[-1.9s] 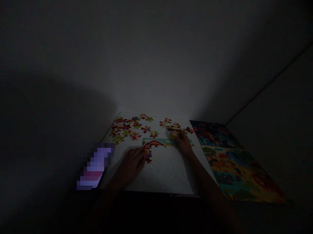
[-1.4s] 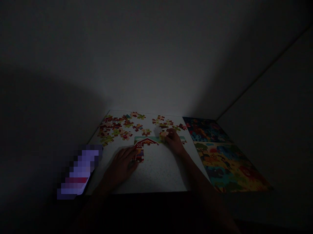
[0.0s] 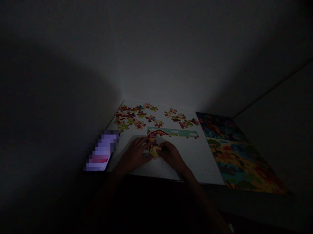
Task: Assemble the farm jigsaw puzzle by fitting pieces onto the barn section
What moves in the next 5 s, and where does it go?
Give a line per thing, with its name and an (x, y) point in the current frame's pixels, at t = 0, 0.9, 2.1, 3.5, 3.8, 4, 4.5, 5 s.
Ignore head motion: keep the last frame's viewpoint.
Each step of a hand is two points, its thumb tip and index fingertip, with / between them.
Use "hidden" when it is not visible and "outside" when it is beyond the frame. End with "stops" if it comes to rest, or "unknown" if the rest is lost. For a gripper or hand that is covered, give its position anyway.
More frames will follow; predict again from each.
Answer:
yellow-green puzzle piece: (155, 151) (154, 154) (153, 157) (149, 156) stops
left hand: (151, 155)/(153, 143) (149, 159)/(153, 153) (152, 163)/(154, 154) (155, 129)/(155, 126) (155, 128)/(155, 127) (154, 128)/(154, 128) (147, 127)/(153, 126) (153, 129)/(156, 125)
right hand: (158, 150)/(159, 148) (150, 138)/(146, 137) (151, 140)/(150, 132) (187, 121)/(185, 121) (191, 123)/(189, 123) unknown

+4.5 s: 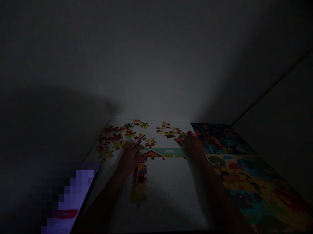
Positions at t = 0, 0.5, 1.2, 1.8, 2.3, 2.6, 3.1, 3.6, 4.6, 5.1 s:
dark red corner puzzle piece: (190, 137) (190, 137) (190, 137) (184, 132) (188, 132) (188, 132) (191, 132) (187, 138) (143, 184) (136, 198)
left hand: (137, 151)/(144, 148) (144, 152)/(147, 145) (144, 151)/(148, 146) (143, 152)/(147, 146) (144, 151)/(147, 146) (144, 151)/(147, 146) (144, 151)/(147, 146) (144, 151)/(147, 146) (147, 156)/(149, 151) (146, 155)/(148, 150)
right hand: (184, 140)/(184, 136) (181, 140)/(184, 135) (192, 130)/(190, 128) (183, 137)/(184, 128) (187, 132)/(187, 128) (187, 132)/(188, 129) (189, 133)/(191, 128) (185, 137)/(187, 130) (154, 170)/(152, 166) (146, 181)/(143, 180)

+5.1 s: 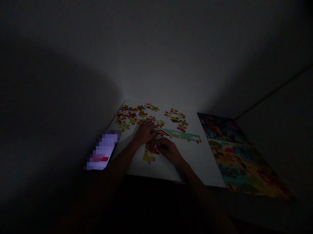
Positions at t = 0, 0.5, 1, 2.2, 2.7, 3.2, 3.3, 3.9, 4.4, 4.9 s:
dark red corner puzzle piece: (155, 148) (154, 148) (154, 148) (152, 161) (148, 167) (147, 168) (146, 168) (147, 168) stops
left hand: (156, 131)/(157, 128) (151, 134)/(156, 133) (147, 149)/(155, 145) (147, 149)/(155, 145) (148, 149)/(155, 146) (146, 152)/(153, 149) (146, 156)/(152, 150) (145, 159)/(152, 153) (146, 159)/(151, 154) (148, 162)/(154, 154)
right hand: (156, 147)/(154, 146) (157, 150)/(156, 148) (158, 154)/(157, 151) (157, 168)/(155, 163) (154, 174)/(150, 168) (153, 175)/(149, 168) (153, 175)/(148, 168) (151, 174)/(148, 167) (152, 172)/(149, 165) (153, 168)/(150, 166)

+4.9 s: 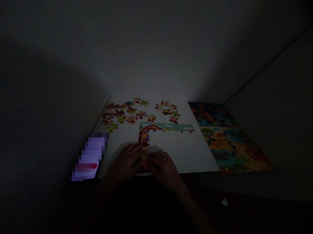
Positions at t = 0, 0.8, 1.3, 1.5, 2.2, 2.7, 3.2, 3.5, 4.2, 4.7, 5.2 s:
pink puzzle piece with dark edge: (174, 119) (174, 119) (174, 119) (174, 119) (174, 119) (174, 119) (174, 119) (174, 119) (172, 116) (172, 115) (169, 114)
left hand: (142, 160)/(148, 151) (141, 159)/(146, 148) (142, 159)/(146, 145) (142, 157)/(146, 144) (145, 156)/(146, 144) (139, 144)/(142, 138) (144, 122)/(146, 120) stops
right hand: (148, 165)/(145, 164) (166, 119)/(166, 115) (173, 117)/(178, 113) (173, 116)/(176, 113) (183, 119)/(183, 117) (184, 113)/(182, 111) (173, 115)/(173, 115) (169, 117)/(173, 113) (169, 117)/(174, 114) (169, 115)/(173, 113) (168, 114)/(170, 112)

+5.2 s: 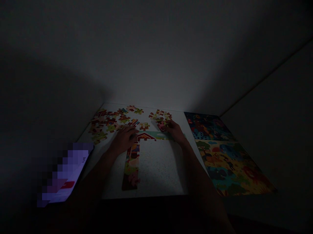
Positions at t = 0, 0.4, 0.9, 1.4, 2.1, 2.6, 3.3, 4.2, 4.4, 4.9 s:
pink puzzle piece with dark edge: (163, 127) (157, 132) (151, 142) (148, 159) (147, 162) (148, 176) (143, 179) stops
left hand: (136, 135)/(139, 133) (136, 135)/(139, 133) (136, 136)/(138, 133) (136, 136)/(139, 134) (131, 157)/(136, 150) (132, 186)/(136, 173) stops
right hand: (162, 126)/(164, 124) (159, 131)/(159, 129) (152, 138)/(150, 137) (148, 154)/(146, 153) (148, 157)/(147, 156) (149, 170)/(147, 169) (146, 172)/(144, 172) (143, 185)/(141, 175) stops

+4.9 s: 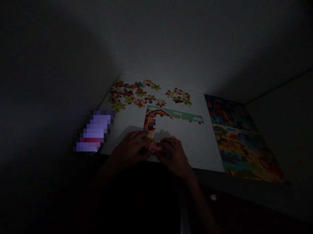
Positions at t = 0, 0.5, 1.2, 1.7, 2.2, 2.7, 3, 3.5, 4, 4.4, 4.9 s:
green patterned puzzle piece: (186, 96) (186, 96) (186, 96) (186, 96) (186, 96) (186, 96) (187, 98) (191, 103) (191, 102) (191, 102) hidden
left hand: (148, 151)/(151, 143) (149, 151)/(151, 142) (146, 145)/(150, 134) (146, 143)/(149, 134) (144, 141)/(148, 132) stops
right hand: (157, 153)/(156, 145) (156, 154)/(155, 145) (175, 135)/(171, 132) (178, 108)/(175, 105) (186, 105)/(184, 102) (187, 105)/(186, 103) (186, 105)/(186, 104) (195, 107)/(191, 104) (200, 107)/(196, 103) (192, 104)/(191, 102) (179, 105)/(180, 99)

